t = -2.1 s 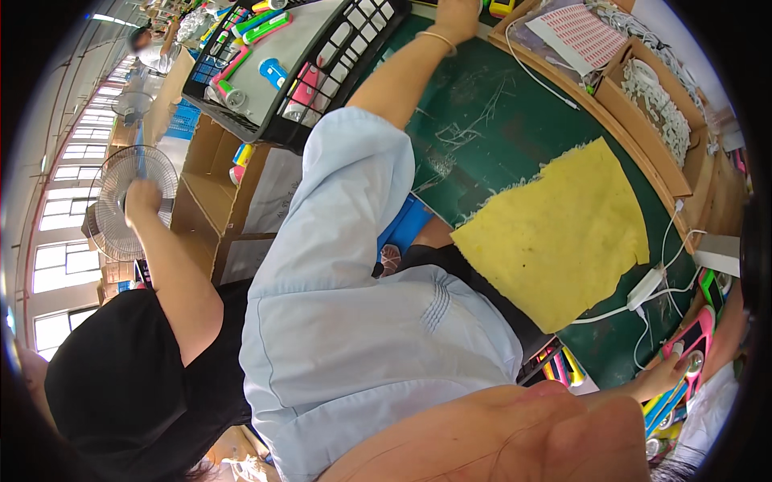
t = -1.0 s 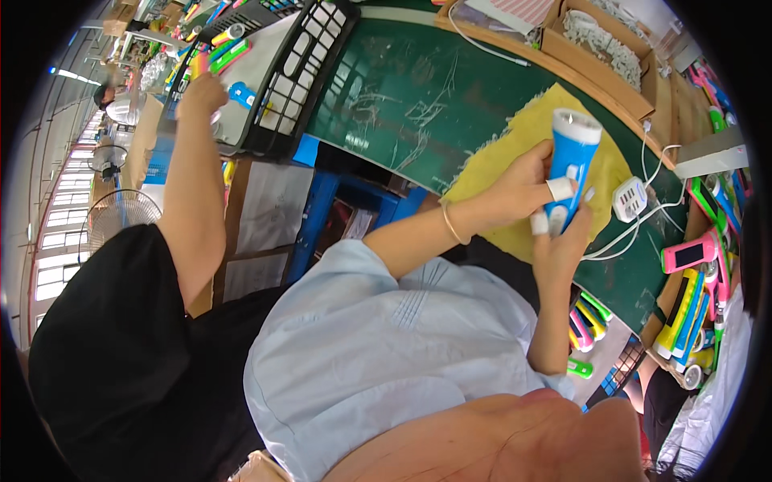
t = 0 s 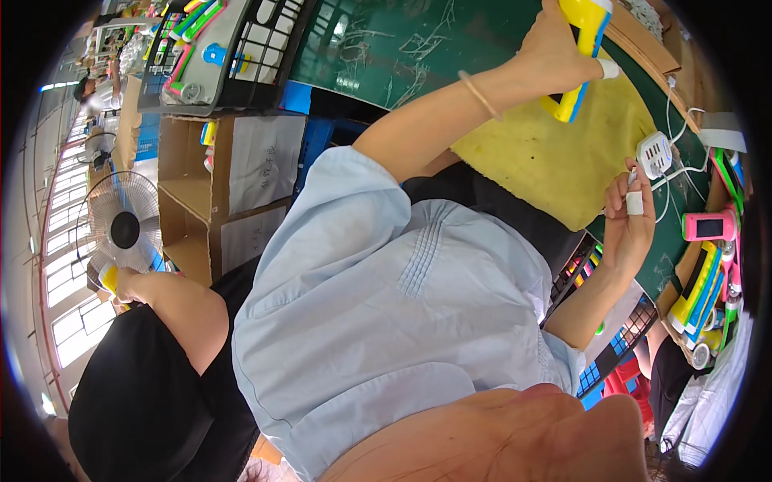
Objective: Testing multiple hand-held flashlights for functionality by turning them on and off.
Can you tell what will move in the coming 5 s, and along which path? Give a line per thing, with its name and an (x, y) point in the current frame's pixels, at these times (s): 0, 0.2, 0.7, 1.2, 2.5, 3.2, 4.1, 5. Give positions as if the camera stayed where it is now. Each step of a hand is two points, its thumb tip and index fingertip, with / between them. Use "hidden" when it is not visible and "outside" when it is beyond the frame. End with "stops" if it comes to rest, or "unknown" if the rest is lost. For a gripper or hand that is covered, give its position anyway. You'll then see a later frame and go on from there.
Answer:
yellow and blue flashlight: (579, 54) (587, 42) (583, 92) (555, 102) (577, 134) (560, 109) (587, 112) (728, 217)
white charging cable: (633, 181) (624, 171) (591, 134) (614, 211) (594, 157) (609, 210) (634, 197) (619, 219)
left hand: (602, 66)/(566, 14) (607, 61)/(571, 21) (607, 82)/(601, 84) (538, 35)/(583, 77) (583, 170)/(581, 115) (589, 103)/(581, 82) (551, 59)/(595, 73) outside
right hand: (634, 184)/(625, 161) (624, 172)/(620, 157) (606, 143)/(599, 123) (539, 229)/(541, 210) (607, 167)/(604, 168) (628, 195)/(630, 156) (577, 152)/(612, 145) (720, 216)/(716, 210)

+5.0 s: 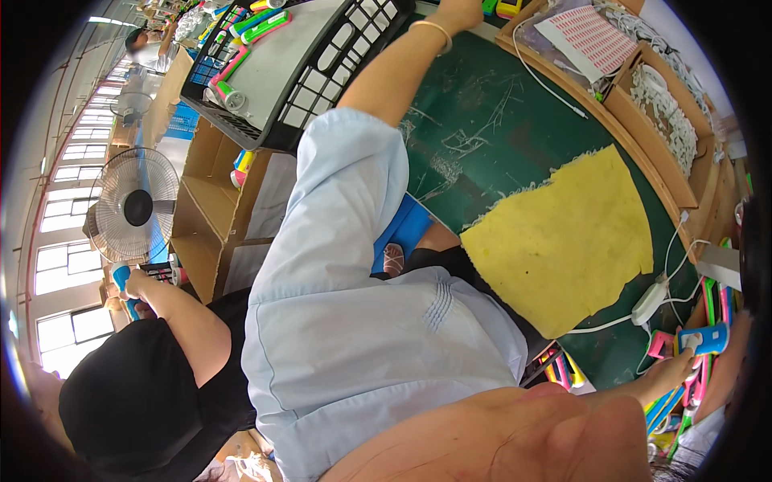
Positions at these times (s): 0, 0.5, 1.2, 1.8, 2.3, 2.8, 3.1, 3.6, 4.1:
yellow and blue flashlight: (702, 340) (700, 323) stops
green and blue flashlight: hidden (578, 140) (571, 275) (600, 239) (592, 247) (581, 297) (553, 300) (557, 304) (563, 276)
white charging cable: (597, 327) (591, 285) (614, 308) (617, 295) (609, 274) (560, 301) (539, 322) (607, 315) (587, 290)
left hand: (483, 0)/outside (575, 159)/(576, 114) (607, 250)/(601, 244) (624, 229)/(614, 160) (624, 215)/(625, 214) (599, 262)/(615, 239) (555, 259)/(591, 246) (543, 320)/(576, 272) (572, 286)/(583, 230)
right hand: (694, 340)/(692, 333) (620, 292)/(593, 245) (573, 295)/(580, 275) (615, 313)/(616, 291) (599, 292)/(604, 284) (539, 328)/(553, 308) (515, 325)/(555, 307) (563, 314)/(564, 304) (581, 315)/(575, 314)

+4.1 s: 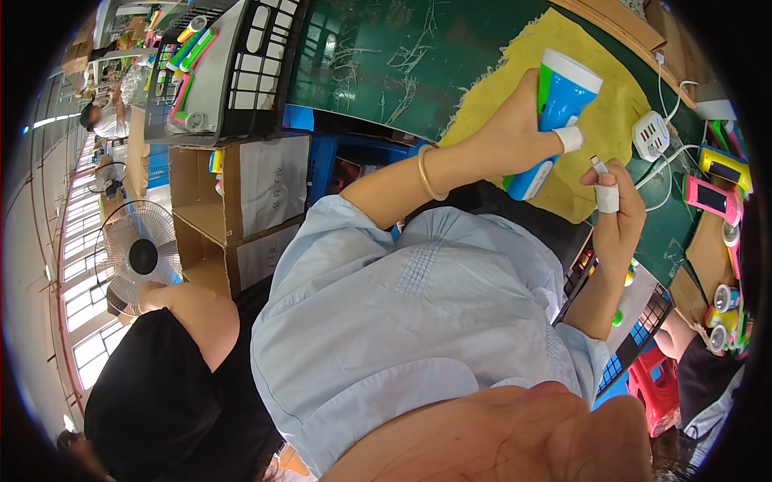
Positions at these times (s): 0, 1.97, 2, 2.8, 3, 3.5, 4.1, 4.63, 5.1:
green and blue flashlight: (552, 123) (174, 80) (174, 80) hidden hidden hidden hidden hidden hidden
yellow and green flashlight: hidden outside outside (555, 122) (568, 108) (566, 96) (570, 78) (566, 103) (558, 144)
white charging cable: (600, 169) (597, 163) (595, 160) (630, 197) (635, 193) (632, 194) (613, 161) (572, 180) (621, 199)
left hand: (574, 145)/(559, 86) outside outside (582, 106)/(580, 96) (589, 70)/(595, 84) (592, 71)/(590, 65) (604, 66)/(570, 34) (557, 60)/(589, 74) (543, 189)/(590, 128)
right hand: (599, 176)/(593, 179) (603, 155)/(580, 140) (605, 148)/(579, 135) (576, 165)/(578, 140) (582, 167)/(578, 152) (596, 171)/(595, 144) (613, 162)/(615, 153) (549, 211)/(552, 180) (518, 190)/(559, 153)

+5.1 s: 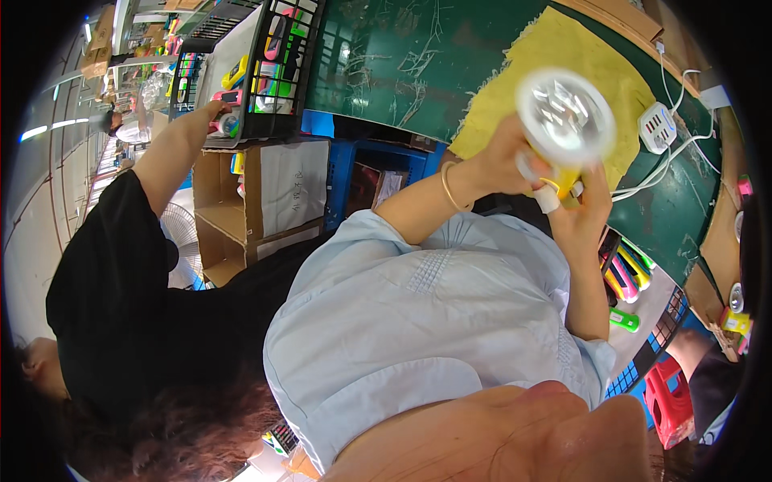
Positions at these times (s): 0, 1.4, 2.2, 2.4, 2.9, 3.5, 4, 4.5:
yellow and green flashlight: (562, 139) (545, 98) (232, 55) (234, 90) stops
pink and green flashlight: hidden hidden hidden hidden outside (590, 118) (579, 106) (575, 67)
white charging cable: (627, 190) (569, 112) (624, 194) (635, 149) (595, 146) (631, 192) (647, 183) (633, 164)
left hand: (540, 176)/(588, 117) (561, 132)/(536, 77) (209, 49)/(219, 46) (297, 4)/outside outside (576, 145)/(564, 101) (590, 67)/(604, 86) (596, 65)/(578, 37)
right hand: (524, 186)/(563, 147) (572, 124)/(578, 130) (667, 154)/(661, 133) (627, 162)/(633, 130) (591, 155)/(576, 139) (566, 144)/(599, 120) (603, 178)/(603, 160) (640, 169)/(626, 150)

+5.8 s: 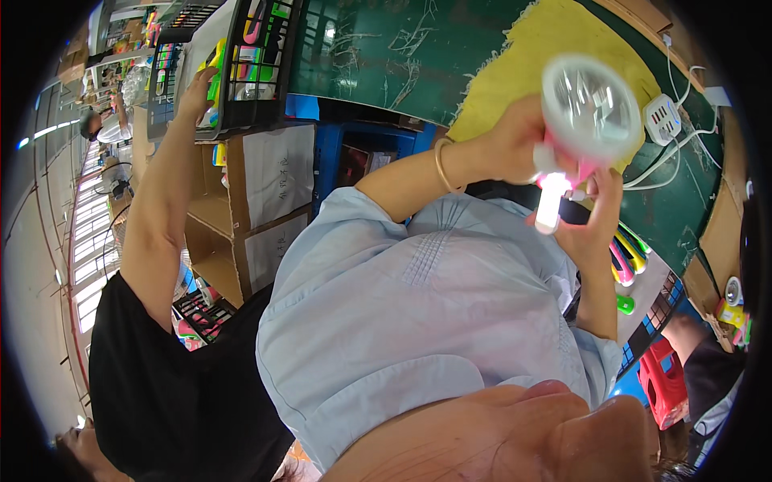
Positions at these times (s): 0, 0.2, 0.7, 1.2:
pink and green flashlight: (579, 139) (574, 228) (569, 123) (563, 123)
white charging cable: (633, 183) (629, 183) (603, 172) (599, 126)
left hand: (582, 177)/(610, 126) (565, 255)/(608, 221) (589, 161)/(567, 101) (583, 161)/(580, 100)
right hand: (543, 205)/(588, 151) (547, 184)/(562, 160) (606, 179)/(599, 183) (600, 138)/(598, 137)

